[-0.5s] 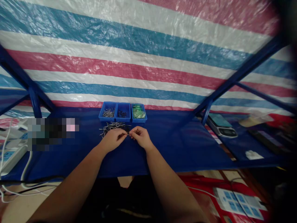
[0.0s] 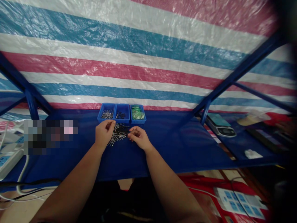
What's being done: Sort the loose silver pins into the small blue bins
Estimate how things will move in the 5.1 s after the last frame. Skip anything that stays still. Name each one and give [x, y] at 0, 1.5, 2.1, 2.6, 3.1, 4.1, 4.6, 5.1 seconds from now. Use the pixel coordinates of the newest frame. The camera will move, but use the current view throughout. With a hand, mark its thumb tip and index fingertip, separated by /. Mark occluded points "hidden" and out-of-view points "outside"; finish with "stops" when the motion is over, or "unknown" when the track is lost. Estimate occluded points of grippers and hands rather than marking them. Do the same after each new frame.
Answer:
right hand: [128, 135]/[130, 131] [130, 132]/[131, 133] [130, 132]/[131, 133] [131, 132]/[132, 132] [128, 137]/[128, 137] [126, 137]/[125, 137] [128, 135]/[127, 135] [132, 132]/[132, 133]

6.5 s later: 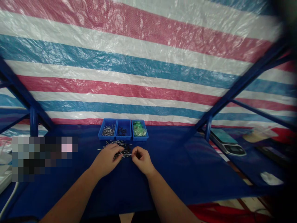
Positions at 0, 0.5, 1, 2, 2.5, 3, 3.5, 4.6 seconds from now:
silver pin: [129, 154] [115, 136] hidden hidden hidden hidden hidden hidden
silver pin: hidden hidden hidden [128, 152] [118, 137] [106, 126] hidden hidden
left hand: [122, 153]/[125, 150] [112, 138]/[113, 138] [115, 140]/[117, 140] [125, 152]/[126, 153] [115, 140]/[116, 142] [104, 129]/[105, 130] [107, 140]/[107, 140] [109, 165]/[111, 163]
right hand: [132, 155]/[133, 155] [131, 153]/[132, 154] [129, 158]/[127, 156] [131, 151]/[131, 152] [131, 152]/[129, 149] [130, 154]/[127, 153] [131, 154]/[129, 154] [130, 152]/[128, 151]

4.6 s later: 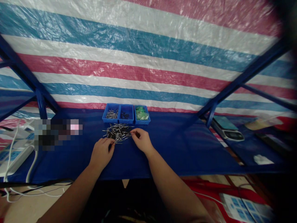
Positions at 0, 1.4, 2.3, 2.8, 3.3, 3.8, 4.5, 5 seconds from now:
silver pin: hidden hidden hidden hidden [111, 137] [107, 130] [112, 113] hidden
left hand: [114, 143]/[115, 143] [113, 142]/[114, 142] [112, 141]/[112, 141] [111, 140]/[111, 141] [109, 137]/[108, 138] [105, 130]/[104, 131] [111, 115]/[111, 115] [127, 127]/[128, 128]
right hand: [133, 133]/[130, 133] [132, 138]/[131, 138] [134, 129]/[133, 131] [134, 129]/[134, 129] [134, 128]/[134, 128] [134, 127]/[135, 128] [134, 127]/[135, 128] [132, 126]/[133, 127]

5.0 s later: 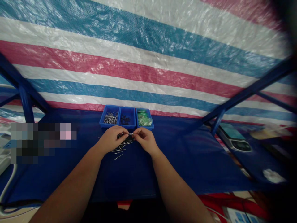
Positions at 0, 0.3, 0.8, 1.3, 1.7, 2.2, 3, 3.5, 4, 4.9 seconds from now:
silver pin: [131, 134] [124, 122] hidden hidden hidden hidden hidden hidden hidden hidden
silver pin: hidden hidden hidden [129, 144] [129, 144] [128, 135] hidden hidden hidden hidden
left hand: [128, 136]/[129, 136] [120, 124]/[120, 123] [106, 115]/[104, 113] [119, 135]/[119, 136] [120, 142]/[122, 140] [126, 136]/[124, 139] [121, 135]/[121, 135] [124, 140]/[125, 141] stops
right hand: [133, 134]/[134, 134] [133, 129]/[133, 123] [134, 143]/[132, 142] [133, 144]/[131, 145] [134, 144]/[132, 146] [133, 138]/[131, 137] [135, 141]/[133, 139] [138, 138]/[136, 138] [134, 131]/[133, 128] [135, 133]/[133, 132]

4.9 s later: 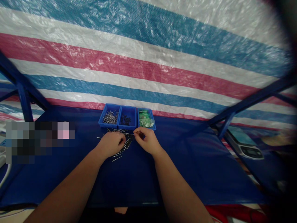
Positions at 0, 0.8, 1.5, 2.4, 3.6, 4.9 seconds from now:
left hand: [123, 141]/[125, 142] [124, 130]/[124, 130] [122, 135]/[123, 137] [126, 136]/[127, 136] [128, 128]/[125, 130] [122, 141]/[123, 139]
right hand: [136, 134]/[134, 134] [136, 138]/[135, 137] [136, 138]/[136, 139] [137, 137]/[136, 138] [132, 139]/[131, 138] [132, 128]/[133, 123]

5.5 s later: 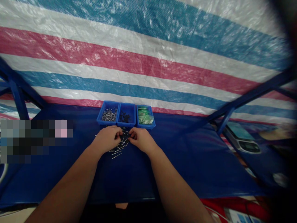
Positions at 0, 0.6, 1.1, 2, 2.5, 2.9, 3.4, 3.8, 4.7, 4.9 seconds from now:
left hand: [118, 137]/[122, 136] [120, 136]/[123, 135] [122, 134]/[123, 133] [121, 134]/[122, 134] [123, 131]/[126, 132] [125, 130]/[126, 129] [119, 131]/[120, 131] [118, 136]/[121, 135] [120, 133]/[122, 135] [121, 133]/[122, 135]
right hand: [131, 139]/[129, 136] [132, 131]/[131, 130] [129, 131]/[128, 130] [128, 136]/[126, 136] [129, 135]/[126, 133] [129, 132]/[128, 130] [130, 131]/[131, 131] [131, 133]/[129, 132] [132, 134]/[131, 134] [131, 135]/[130, 135]

